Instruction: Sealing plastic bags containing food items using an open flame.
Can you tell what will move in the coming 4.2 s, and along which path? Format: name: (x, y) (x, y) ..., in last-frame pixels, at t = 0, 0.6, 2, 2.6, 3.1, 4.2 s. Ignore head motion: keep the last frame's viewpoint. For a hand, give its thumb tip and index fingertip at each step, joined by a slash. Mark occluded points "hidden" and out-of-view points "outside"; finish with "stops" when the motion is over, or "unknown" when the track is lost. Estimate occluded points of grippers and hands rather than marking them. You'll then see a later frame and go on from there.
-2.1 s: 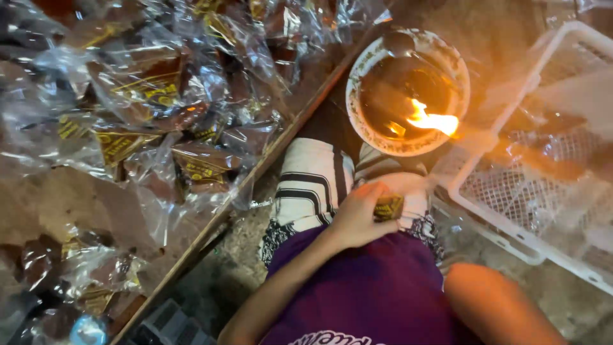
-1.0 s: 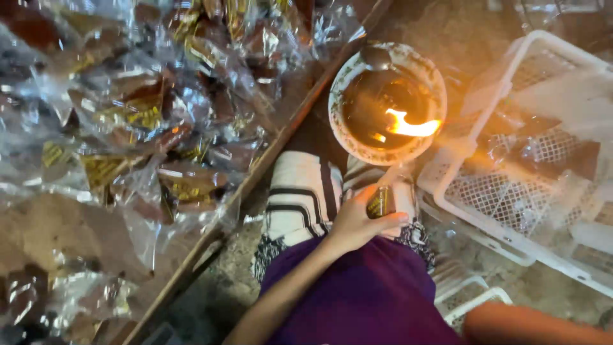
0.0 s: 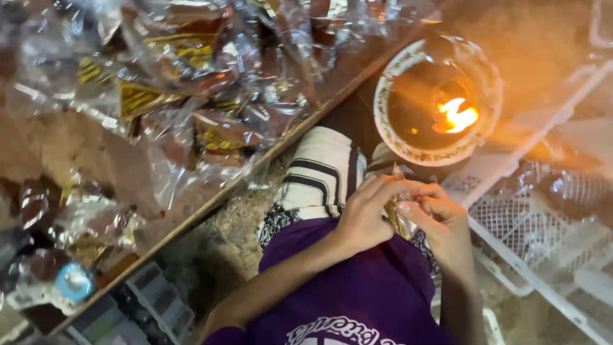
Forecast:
bagged brown triangular snack: hidden hidden (344, 160) (356, 187) (428, 275) (370, 194)
left hand: (400, 205)/(413, 187) (224, 53)/(186, 22) (332, 161)/(321, 149) (348, 192)/(339, 179) (309, 171)/(327, 157) (355, 176)/(357, 173)
right hand: (402, 205)/(425, 228) (515, 184)/(522, 169) (410, 324)/(412, 322) (403, 178)/(399, 178) (458, 233)/(463, 244) (445, 177)/(453, 165)

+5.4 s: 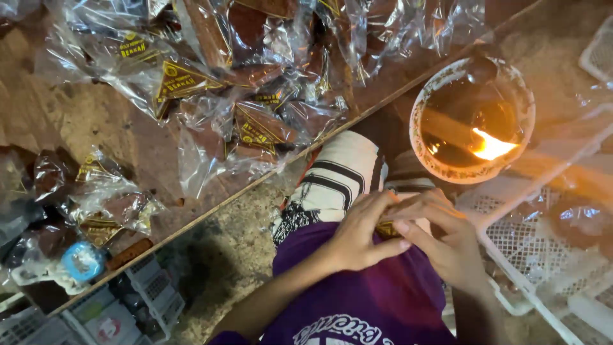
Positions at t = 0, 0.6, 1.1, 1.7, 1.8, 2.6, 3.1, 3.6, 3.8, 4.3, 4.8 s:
bagged brown triangular snack: (395, 224) (470, 188) (408, 202) hidden hidden hidden hidden hidden hidden hidden hidden
bagged brown triangular snack: (261, 127) (261, 127) (261, 127) (259, 117) (259, 115) (299, 138) (434, 217) (405, 231) (415, 233) (429, 226) (457, 190)
left hand: (405, 240)/(398, 195) (374, 173)/(369, 190) (409, 170)/(425, 163) (311, 139)/(300, 107) (284, 138)/(277, 111) (323, 128)/(297, 116) (417, 209)/(401, 177) (396, 205)/(392, 204) (394, 205)/(386, 204) (423, 198)/(408, 194) (458, 209)/(460, 190)
right hand: (400, 221)/(392, 210) (470, 170)/(468, 173) (419, 195)/(420, 220) outside/(573, 223) (596, 233)/(574, 227) (477, 223)/(477, 212) (474, 232)/(487, 211) (497, 224)/(503, 222) (449, 233)/(478, 202) (449, 230)/(442, 255) (567, 237)/(550, 238)

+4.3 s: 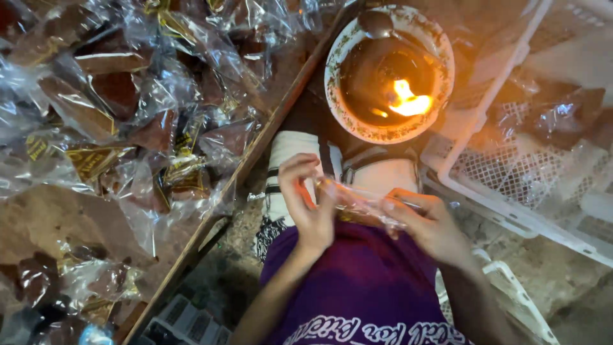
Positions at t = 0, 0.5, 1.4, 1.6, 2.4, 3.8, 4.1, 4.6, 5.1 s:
bagged brown triangular snack: (356, 208) (395, 154) (394, 179) (478, 171) hidden hidden hidden hidden hidden
bagged brown triangular snack: (228, 141) (228, 141) (228, 141) (228, 141) (314, 195) (363, 208) (363, 214) (358, 221) (361, 199)
left hand: (341, 184)/(330, 184) (403, 171)/(402, 151) (382, 185)/(407, 169) (315, 148)/(301, 120) (293, 165)/(298, 167) (348, 194)/(335, 212) (346, 191)/(331, 213) (343, 193)/(350, 204) (343, 186)/(327, 150)
right hand: (382, 202)/(386, 228) (499, 166)/(485, 173) (378, 200)/(402, 160) (445, 171)/(473, 146) (351, 221)/(379, 158) (394, 203)/(409, 187) (392, 198)/(399, 199) (371, 214)/(368, 205) (381, 211)/(376, 208)

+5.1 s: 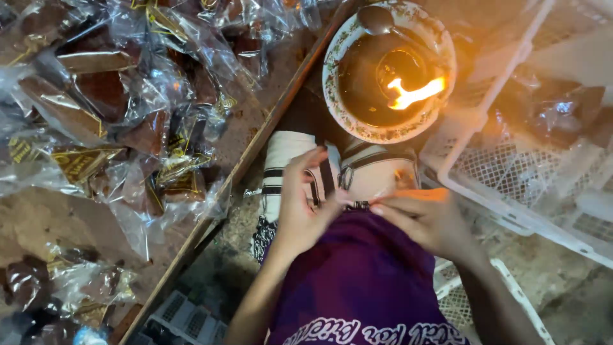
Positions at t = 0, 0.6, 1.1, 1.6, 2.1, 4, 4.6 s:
bagged brown triangular snack: (358, 203) (374, 208) (365, 202) (350, 202) (376, 198) hidden hidden
left hand: (341, 191)/(324, 153) (352, 201)/(352, 202) (329, 185)/(335, 190) (325, 172)/(321, 178) (395, 219)/(387, 188) unknown
right hand: (379, 215)/(374, 212) (431, 181)/(451, 149) (423, 193)/(455, 157) (389, 202)/(381, 220) (407, 193)/(421, 164) (562, 154)/(550, 161) (491, 161)/(517, 139)

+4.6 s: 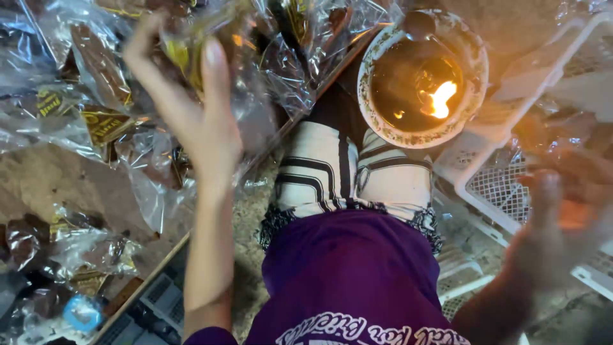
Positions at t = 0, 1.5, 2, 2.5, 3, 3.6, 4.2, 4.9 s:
bagged brown triangular snack: (203, 53) (404, 211) (410, 150) (413, 195) hidden hidden hidden hidden
bagged brown triangular snack: hidden (279, 69) (279, 69) (279, 69) (278, 72) (376, 179) (387, 211) (412, 231)
left hand: (215, 51)/(171, 26) (414, 195)/(401, 179) (428, 168)/(421, 168) (414, 196)/(430, 170) (309, 80)/(283, 57) (377, 179)/(367, 162) (377, 187)/(380, 179) (393, 229)/(397, 209)
right hand: (535, 170)/(563, 151) (429, 198)/(424, 198) (503, 175)/(491, 175) (424, 188)/(435, 208) (532, 167)/(594, 163) (406, 191)/(421, 177) (408, 209)/(409, 206) (427, 213)/(430, 210)

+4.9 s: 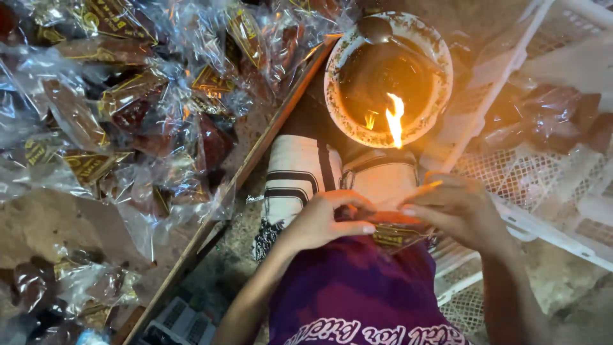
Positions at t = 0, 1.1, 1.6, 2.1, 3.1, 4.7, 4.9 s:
bagged brown triangular snack: (395, 230) (378, 200) (386, 164) (388, 192) hidden hidden hidden
bagged brown triangular snack: hidden hidden hidden hidden (225, 63) (399, 290) (381, 200)
left hand: (371, 232)/(373, 212) (396, 213)/(381, 180) (405, 186)/(401, 179) (388, 201)/(409, 163) (234, 60)/(224, 55) (319, 170)/(331, 164) (370, 206)/(362, 162)
right hand: (400, 213)/(403, 209) (409, 195)/(425, 184) (421, 176)/(430, 168) (402, 177)/(410, 172) (456, 156)/(446, 156) (456, 256)/(450, 267) (392, 215)/(399, 217)

